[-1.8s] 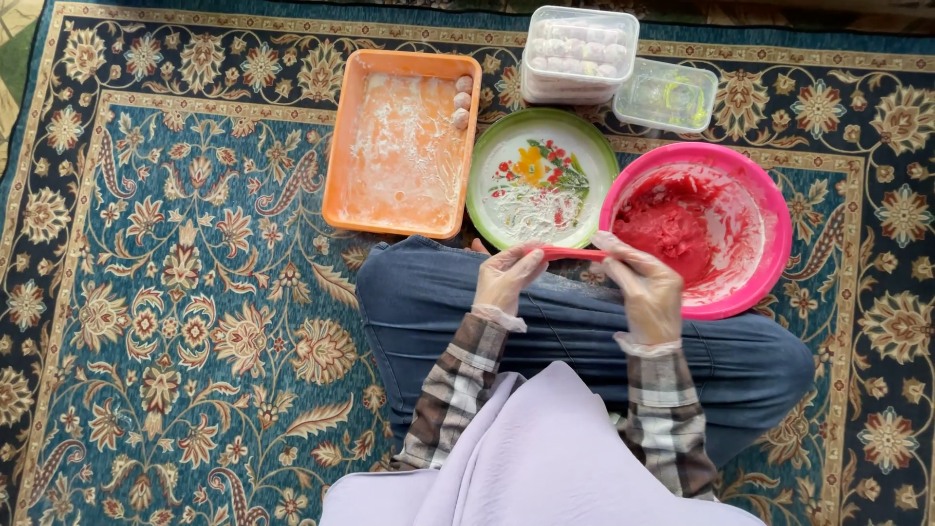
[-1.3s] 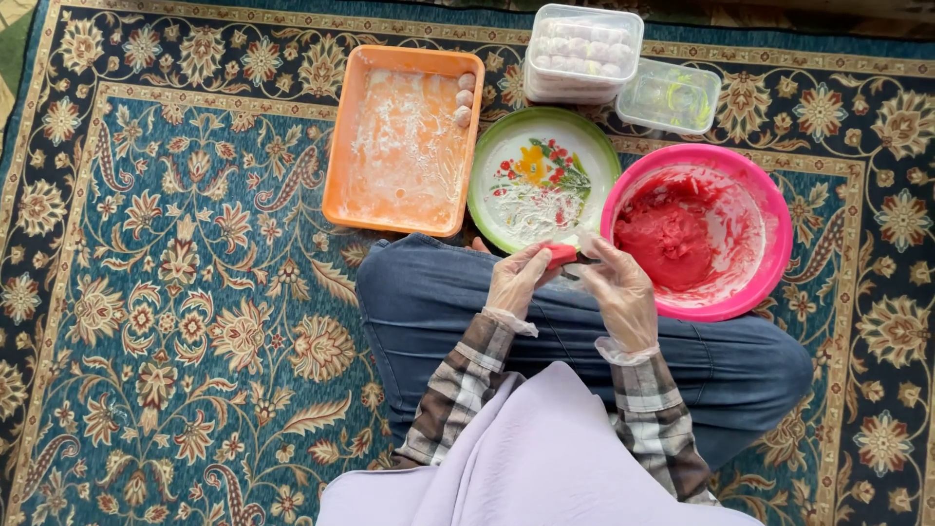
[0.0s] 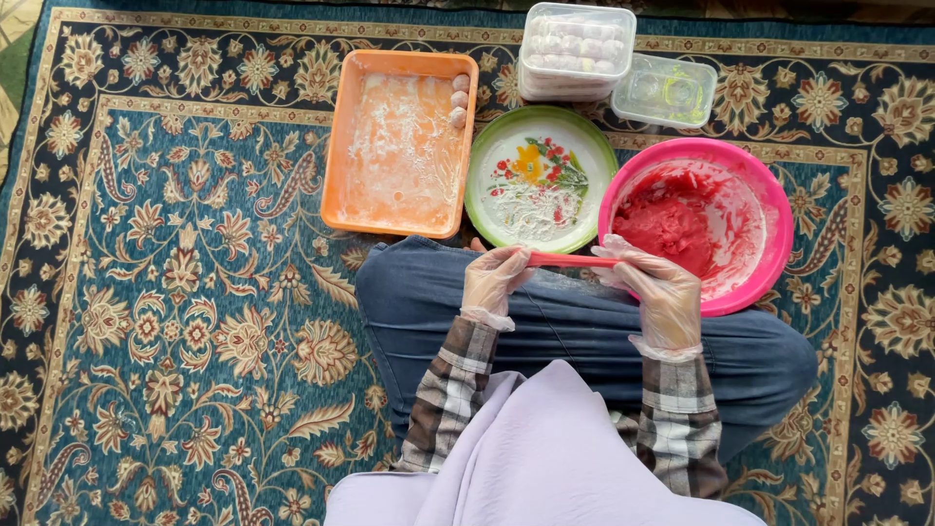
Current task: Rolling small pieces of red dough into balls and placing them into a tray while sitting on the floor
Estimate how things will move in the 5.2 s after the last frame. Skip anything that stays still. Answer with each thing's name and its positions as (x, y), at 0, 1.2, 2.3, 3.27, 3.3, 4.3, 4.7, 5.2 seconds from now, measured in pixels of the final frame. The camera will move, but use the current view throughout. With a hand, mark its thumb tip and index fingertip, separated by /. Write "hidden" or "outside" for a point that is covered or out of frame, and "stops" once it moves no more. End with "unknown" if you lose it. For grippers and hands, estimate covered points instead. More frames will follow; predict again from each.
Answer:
small piece of red dough: (570, 260) (567, 265) (556, 248) (573, 266) (576, 264) (542, 250) (558, 265) (577, 261)
left hand: (530, 252)/(523, 248) (561, 269)/(555, 255) (569, 260)/(558, 232) (556, 259)/(547, 252) (554, 258)/(546, 252) (553, 253)/(545, 238) (556, 268)/(549, 253) (540, 259)/(530, 250)
right hand: (602, 267)/(611, 250) (573, 271)/(584, 256) (563, 269)/(574, 228) (590, 269)/(601, 254) (593, 268)/(604, 252) (560, 281)/(564, 229) (565, 264)/(572, 251) (614, 253)/(628, 244)

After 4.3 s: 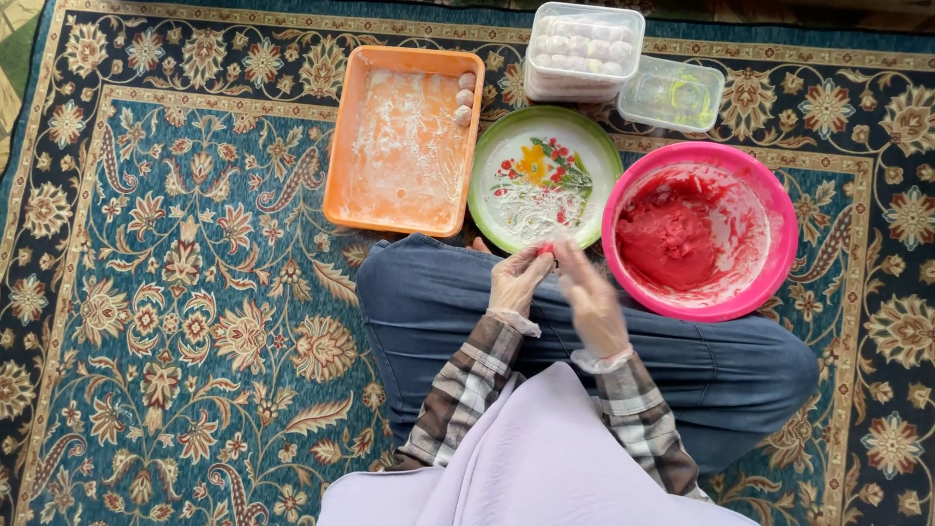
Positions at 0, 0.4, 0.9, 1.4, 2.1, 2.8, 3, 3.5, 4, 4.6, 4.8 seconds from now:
small piece of red dough: (546, 251) (562, 266) (581, 262) (564, 246) (566, 264) (538, 252) (542, 259) (554, 261) (567, 263) (586, 260) (593, 259)
left hand: (557, 254)/(549, 239) (560, 269)/(552, 254) (543, 260)/(534, 250) (557, 259)/(549, 239) (558, 266)/(552, 251) (535, 247)/(543, 239) (540, 255)/(548, 238) (503, 250)/(561, 242) (497, 260)/(565, 244) (529, 275)/(584, 252) (510, 269)/(583, 247)
right hand: (564, 282)/(569, 230) (569, 266)/(576, 253) (619, 255)/(634, 247) (582, 268)/(588, 235) (566, 267)/(581, 250) (602, 250)/(591, 231) (541, 250)/(548, 206) (507, 307)/(525, 252) (569, 262)/(585, 211) (550, 254)/(582, 185) (577, 266)/(607, 206)

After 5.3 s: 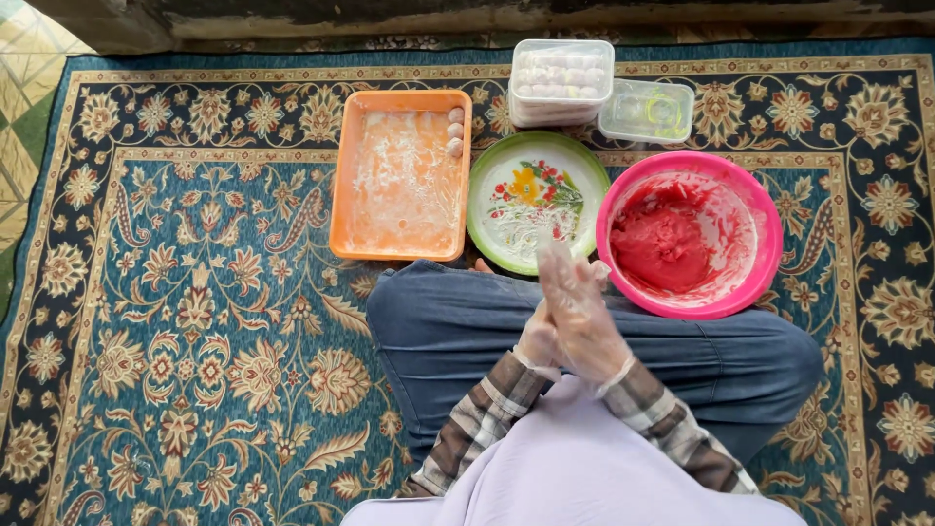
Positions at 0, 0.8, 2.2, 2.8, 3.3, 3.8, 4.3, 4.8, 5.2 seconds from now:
small piece of red dough: hidden hidden (555, 293) (567, 275) (558, 284) (550, 294) (556, 276) (568, 290) (568, 286)
left hand: (554, 286)/(589, 268) (546, 271)/(584, 255) (489, 271)/(552, 240) (513, 270)/(556, 243) (527, 334)/(541, 267) (502, 267)/(546, 240) (495, 282)/(549, 245) (489, 278)/(542, 242) (500, 276)/(564, 248)
right hand: (528, 329)/(539, 260) (526, 342)/(538, 268) (538, 349)/(559, 285) (557, 303)/(576, 239) (525, 334)/(534, 262) (542, 351)/(560, 285) (540, 296)/(559, 239) (558, 310)/(575, 267) (542, 300)/(557, 247)

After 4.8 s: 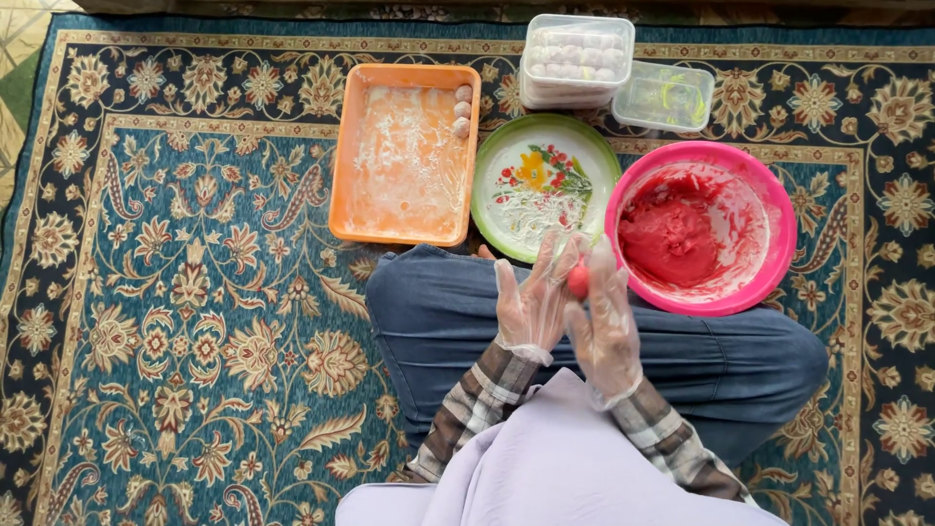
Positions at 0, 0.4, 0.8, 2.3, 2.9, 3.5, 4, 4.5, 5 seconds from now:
small piece of red dough: (579, 281) (579, 275) (579, 271) (584, 264) (557, 291) (576, 264) (569, 273) (564, 281) (524, 264)
left hand: (496, 265)/(552, 228) (508, 263)/(575, 236) (495, 258)/(565, 232) (482, 266)/(562, 241) (504, 260)/(567, 242) (487, 261)/(562, 240) (499, 268)/(577, 249) (516, 260)/(562, 249) (518, 252)/(531, 246)
right hand: (567, 301)/(589, 258) (551, 290)/(570, 235) (579, 292)/(591, 248) (574, 274)/(590, 216) (565, 322)/(569, 274) (571, 288)/(581, 237) (540, 278)/(551, 225) (564, 297)/(564, 257) (704, 237)/(687, 211)

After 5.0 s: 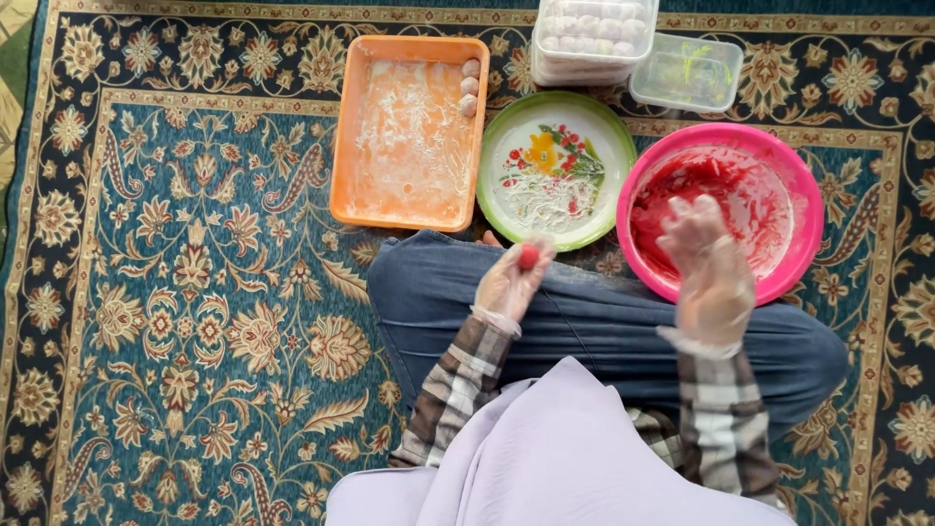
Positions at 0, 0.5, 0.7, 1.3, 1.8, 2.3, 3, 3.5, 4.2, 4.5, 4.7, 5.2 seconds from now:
small piece of red dough: (527, 257) (538, 209) (548, 209) (557, 211) (554, 211) (558, 210) (559, 205) (558, 204) (554, 200) (552, 198) (551, 197) (546, 210)
left hand: (522, 245)/(536, 238) (552, 216)/(542, 200) (560, 215)/(553, 197) (562, 218)/(561, 193) (552, 219)/(558, 198) (565, 203)/(559, 197) (558, 210)/(547, 197) (556, 215)/(548, 221) (571, 220)/(557, 194) (572, 221)/(563, 210) (557, 204)/(553, 196) (559, 210)/(553, 201)
right hand: (720, 238)/(703, 209) (725, 219)/(700, 198) (631, 221)/(622, 206) (611, 221)/(611, 202) (613, 222)/(611, 202) stops

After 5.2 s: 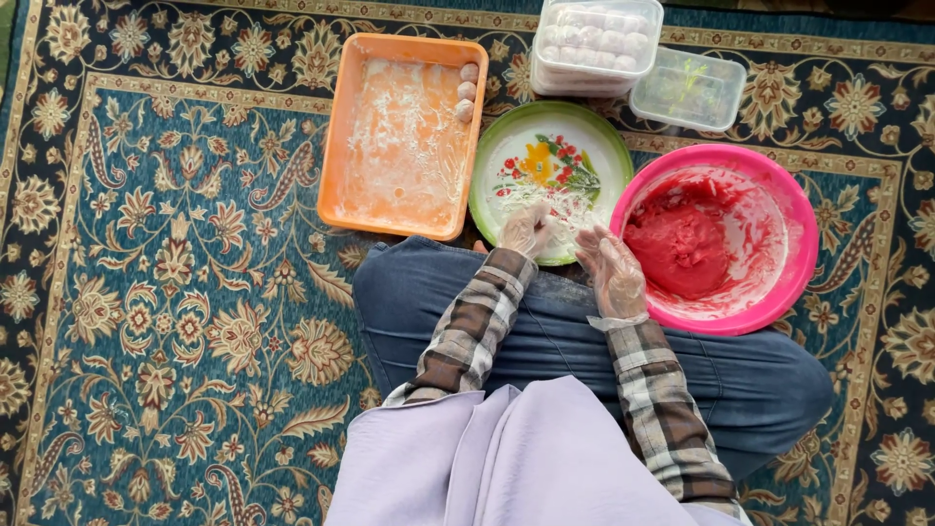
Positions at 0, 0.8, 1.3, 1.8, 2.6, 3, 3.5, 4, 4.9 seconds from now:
small piece of red dough: (539, 224) (538, 224) (534, 221) (485, 216) stops
left hand: (553, 224)/(547, 215) (552, 229)/(546, 219) (548, 233)/(538, 203) (504, 218)/(497, 207) stops
right hand: (603, 244)/(598, 225) (603, 243)/(598, 225) (582, 246)/(583, 227) (532, 224)/(535, 212) (543, 227)/(548, 221) (537, 232)/(536, 233) (543, 225)/(550, 217) (538, 228)/(541, 221) (546, 212)/(553, 206)

